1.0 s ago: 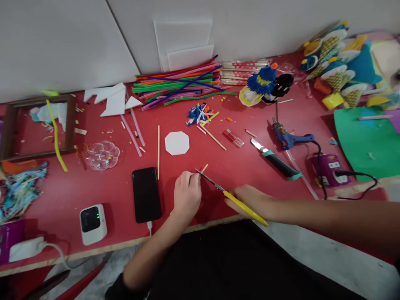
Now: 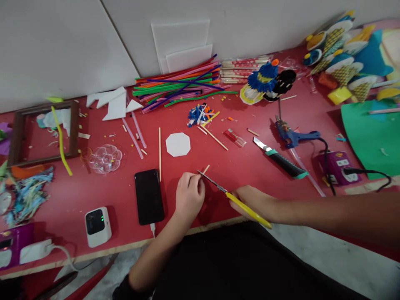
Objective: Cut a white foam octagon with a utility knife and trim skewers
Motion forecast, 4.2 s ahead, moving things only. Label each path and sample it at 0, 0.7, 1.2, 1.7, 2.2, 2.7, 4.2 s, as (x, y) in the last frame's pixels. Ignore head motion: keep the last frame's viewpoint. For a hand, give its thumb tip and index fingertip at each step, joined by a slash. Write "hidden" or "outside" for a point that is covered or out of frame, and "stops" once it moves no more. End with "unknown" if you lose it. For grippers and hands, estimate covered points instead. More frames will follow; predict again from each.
right hand: (236, 209)/(241, 213) (226, 206)/(240, 212) (218, 205)/(238, 211) (219, 202)/(238, 211) (221, 203)/(238, 211) (227, 205)/(240, 211) (237, 203)/(237, 210)

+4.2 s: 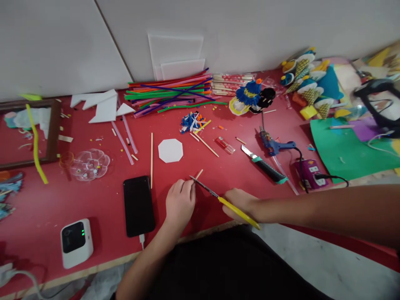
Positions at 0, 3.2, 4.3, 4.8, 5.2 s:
scissors with yellow and red handles: (221, 199) (229, 196) (227, 186) (230, 186) (218, 178)
wooden skewer: (196, 179) (181, 186) (199, 169) (202, 173) (195, 167)
left hand: (191, 185)/(193, 184) (254, 209)/(247, 176) (189, 185)/(191, 192) (192, 189)/(195, 197) (188, 181)/(191, 182)
right hand: (228, 210)/(229, 216) (219, 190)/(221, 185) (233, 190)/(233, 190) (233, 188)/(233, 187) (222, 183)/(222, 182)

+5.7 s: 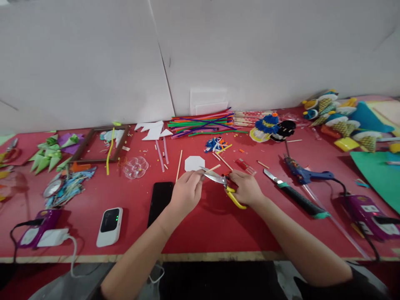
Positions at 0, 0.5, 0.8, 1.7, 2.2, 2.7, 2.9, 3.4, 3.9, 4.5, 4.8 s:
scissors with yellow and red handles: (225, 182) (225, 188) (224, 189) (225, 190) (227, 191) (228, 192) (229, 191) (228, 189) stops
wooden skewer: (209, 171) (207, 178) (208, 177) (209, 178) (212, 182) (212, 180) (213, 183) (211, 179) (212, 182) (210, 176) (209, 180)
left hand: (200, 178)/(206, 177) (202, 188)/(205, 186) (200, 187)/(204, 184) (197, 187)/(203, 187) (202, 190)/(205, 193) (201, 190)/(204, 196) (201, 190)/(207, 195) (200, 189)/(206, 191) (200, 190)/(205, 192) (198, 188)/(202, 187) (198, 188)/(201, 189)
right hand: (225, 188)/(227, 186) (228, 191)/(231, 192) (228, 191)/(230, 191) (227, 192)/(230, 194) (231, 193)/(234, 196) (233, 195)/(237, 198) (234, 191)/(239, 197) (232, 193)/(236, 194) (233, 192)/(236, 195) (230, 192)/(232, 194) (230, 190)/(233, 194)

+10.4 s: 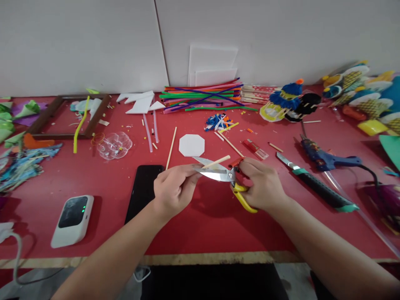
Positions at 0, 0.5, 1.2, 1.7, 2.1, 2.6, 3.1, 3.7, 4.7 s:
wooden skewer: (211, 165) (212, 166) (210, 161) (209, 162) (211, 163) (210, 166) (211, 168) (212, 171) (210, 174)
right hand: (235, 176)/(240, 181) (237, 179)/(241, 182) (233, 185)/(237, 186) (232, 181)/(237, 182) (233, 177)/(239, 181) (233, 177)/(239, 181) (235, 177)/(237, 179) (238, 183)/(243, 187) (237, 175)/(238, 181)

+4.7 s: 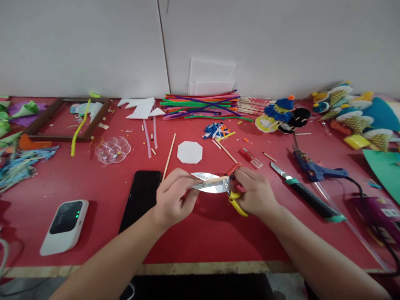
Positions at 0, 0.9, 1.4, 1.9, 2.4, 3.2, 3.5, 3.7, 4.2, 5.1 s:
scissors with yellow and red handles: (228, 185) (223, 185) stops
wooden skewer: (208, 182) (203, 180) (202, 181) (202, 183) (201, 183) (198, 183) (200, 176) (201, 175) (205, 176) (204, 172)
left hand: (195, 184)/(202, 186) (194, 185)/(199, 185) (192, 185)/(199, 184) (193, 186)/(199, 185) (194, 185)/(200, 184) (191, 183)/(197, 183) stops
right hand: (234, 184)/(234, 190) (229, 181)/(232, 189) (228, 180)/(230, 188) (227, 182)/(229, 189) (225, 182)/(227, 188) (226, 183)/(227, 186) (226, 185)/(227, 187) (227, 185)/(227, 186) (227, 183)/(229, 186) (225, 188)/(225, 186)

